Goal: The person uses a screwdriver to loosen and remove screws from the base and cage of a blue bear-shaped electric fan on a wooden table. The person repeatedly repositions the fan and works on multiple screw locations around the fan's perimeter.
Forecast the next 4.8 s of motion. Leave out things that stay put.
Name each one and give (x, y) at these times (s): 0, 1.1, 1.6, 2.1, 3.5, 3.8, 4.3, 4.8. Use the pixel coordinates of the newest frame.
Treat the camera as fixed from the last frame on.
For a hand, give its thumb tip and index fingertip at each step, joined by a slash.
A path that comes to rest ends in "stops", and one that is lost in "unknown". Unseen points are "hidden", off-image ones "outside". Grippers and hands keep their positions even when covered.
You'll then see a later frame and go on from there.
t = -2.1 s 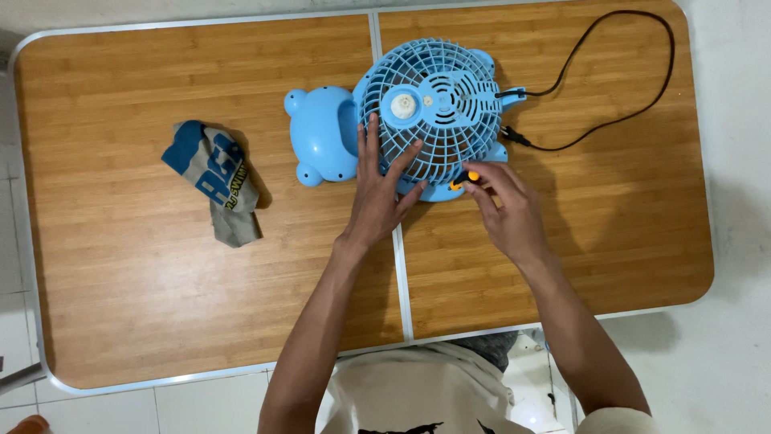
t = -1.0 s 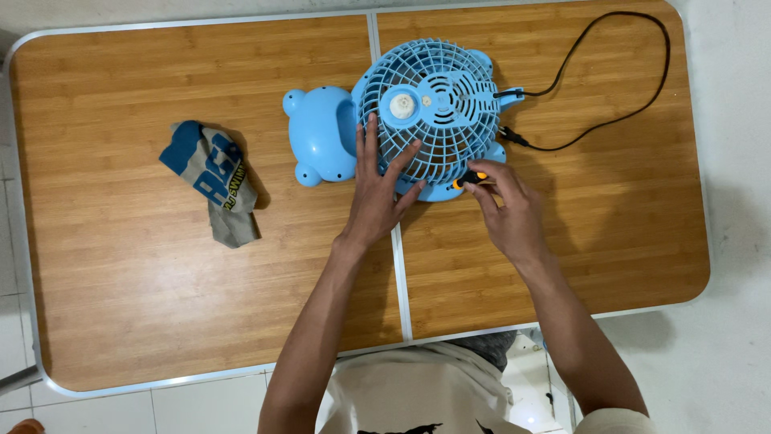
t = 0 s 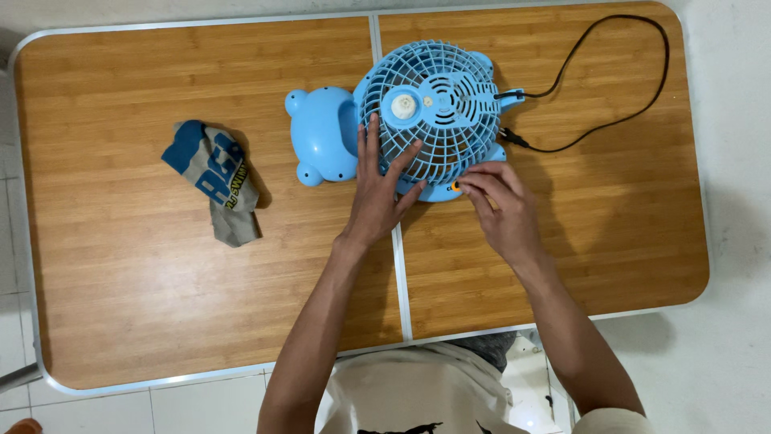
small metal screw: hidden hidden hidden hidden hidden (425, 200) (414, 207) (414, 211)
left hand: (426, 188)/(420, 144) (425, 187)/(420, 143) (425, 187)/(421, 143) (425, 188)/(421, 143) (409, 177)/(418, 147) (398, 198)/(408, 184) (409, 214)/(413, 203) (411, 217)/(412, 212)
right hand: (462, 189)/(458, 179) (466, 189)/(465, 161) (462, 188)/(461, 170) (470, 184)/(475, 164) (485, 182)/(495, 162) (482, 183)/(492, 165) (470, 189)/(480, 171) (467, 194)/(475, 176)

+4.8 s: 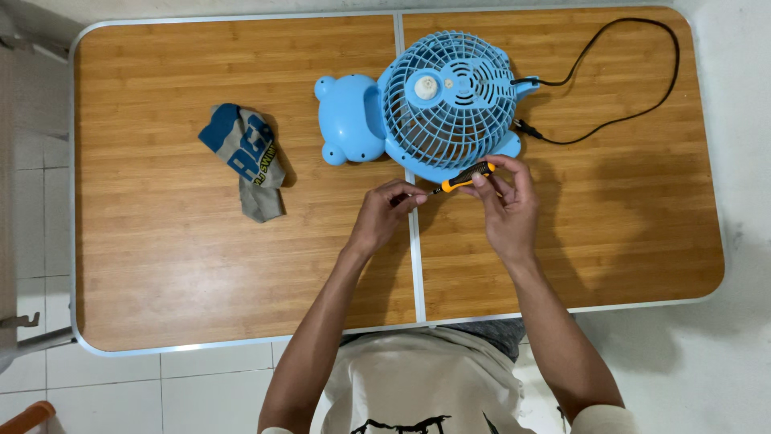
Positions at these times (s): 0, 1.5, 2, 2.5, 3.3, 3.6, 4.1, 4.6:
blue bear-shaped electric fan: (436, 106) (436, 106) (436, 106) (433, 104) (423, 116) stops
orange and black screwdriver: (465, 177) (499, 180) (524, 178) (517, 174) (494, 207) (483, 215) (479, 217) (475, 182)
left hand: (422, 200)/(424, 196) (386, 205)/(382, 203) (415, 160)/(385, 122) (438, 165)/(401, 115) (430, 159)/(374, 115) (425, 158)/(369, 108) (429, 160)/(374, 113) (429, 160)/(400, 112)
right hand: (477, 177)/(486, 160) (503, 177)/(516, 162) (523, 156)/(523, 150) (519, 158)/(517, 153) (493, 187)/(490, 182) (479, 196)/(479, 195) (474, 199)/(474, 195) (478, 181)/(479, 167)

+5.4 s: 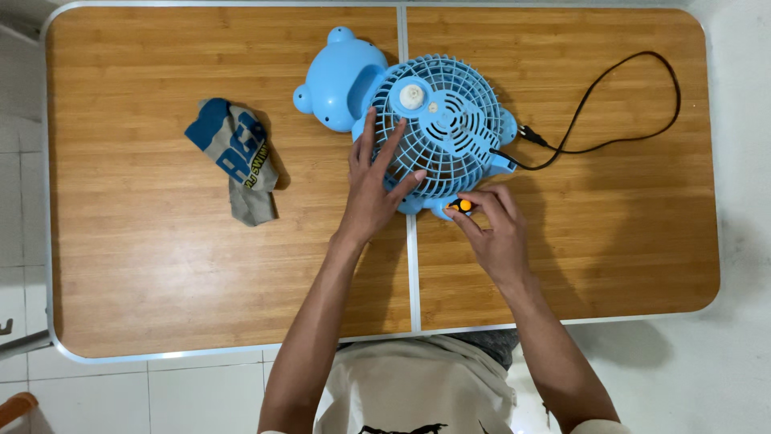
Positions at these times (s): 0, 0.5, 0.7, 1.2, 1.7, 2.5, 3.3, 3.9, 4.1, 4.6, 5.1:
right hand: (447, 213)/(459, 195) (455, 214)/(461, 197) (452, 212)/(459, 197) (451, 211)/(460, 197) (447, 213)/(450, 199) (460, 213)/(453, 197) (445, 215)/(442, 201) (458, 214)/(451, 198) (452, 217)/(454, 205) (443, 223)/(448, 212) (446, 216)/(453, 204)

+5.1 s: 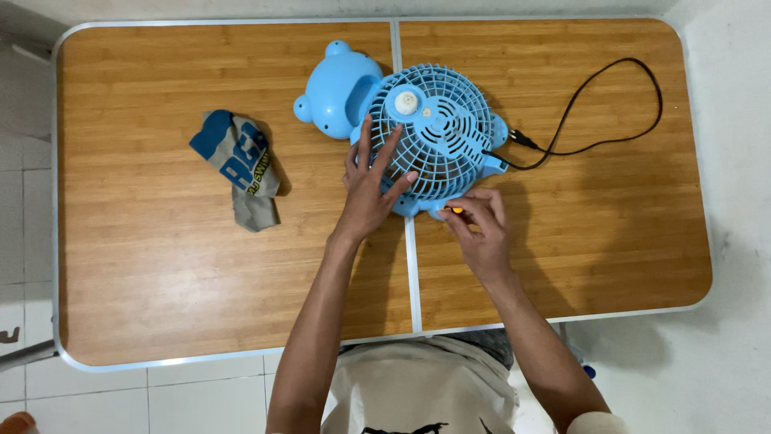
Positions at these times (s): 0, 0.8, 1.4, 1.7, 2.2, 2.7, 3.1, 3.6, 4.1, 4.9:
right hand: (441, 214)/(448, 203) (451, 209)/(447, 194) (454, 212)/(443, 196) (456, 210)/(458, 195) (463, 214)/(449, 195) (463, 208)/(457, 193) (452, 211)/(445, 192) (458, 210)/(457, 189) (458, 210)/(455, 190) (442, 223)/(440, 209)

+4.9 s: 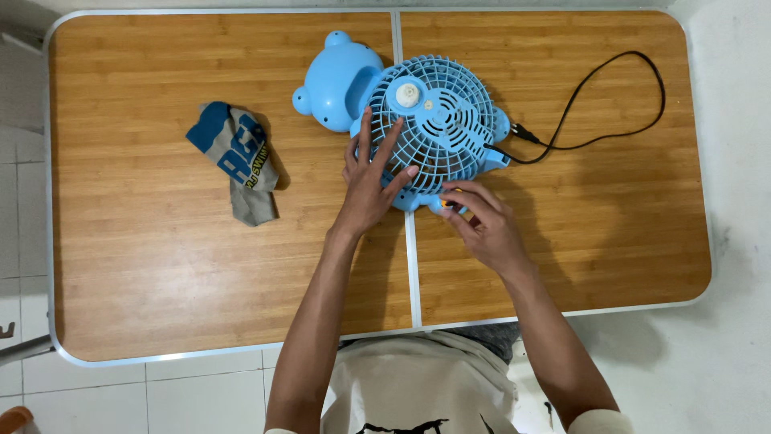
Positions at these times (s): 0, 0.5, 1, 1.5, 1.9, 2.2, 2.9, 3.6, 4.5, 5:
left hand: (419, 174)/(403, 126) (418, 173)/(403, 126) (418, 174)/(402, 127) (417, 173)/(401, 125) (417, 174)/(400, 126) (417, 174)/(401, 126) (418, 174)/(401, 126) (403, 170)/(388, 135) (389, 184)/(397, 191) (413, 196)/(422, 205)
right hand: (445, 216)/(442, 202) (444, 214)/(447, 201) (444, 215)/(452, 201) (447, 210)/(452, 198) (465, 202)/(465, 182) (465, 199)/(466, 180) (460, 203)/(459, 184) (455, 202)/(455, 183) (462, 199)/(460, 179) (448, 207)/(446, 189)

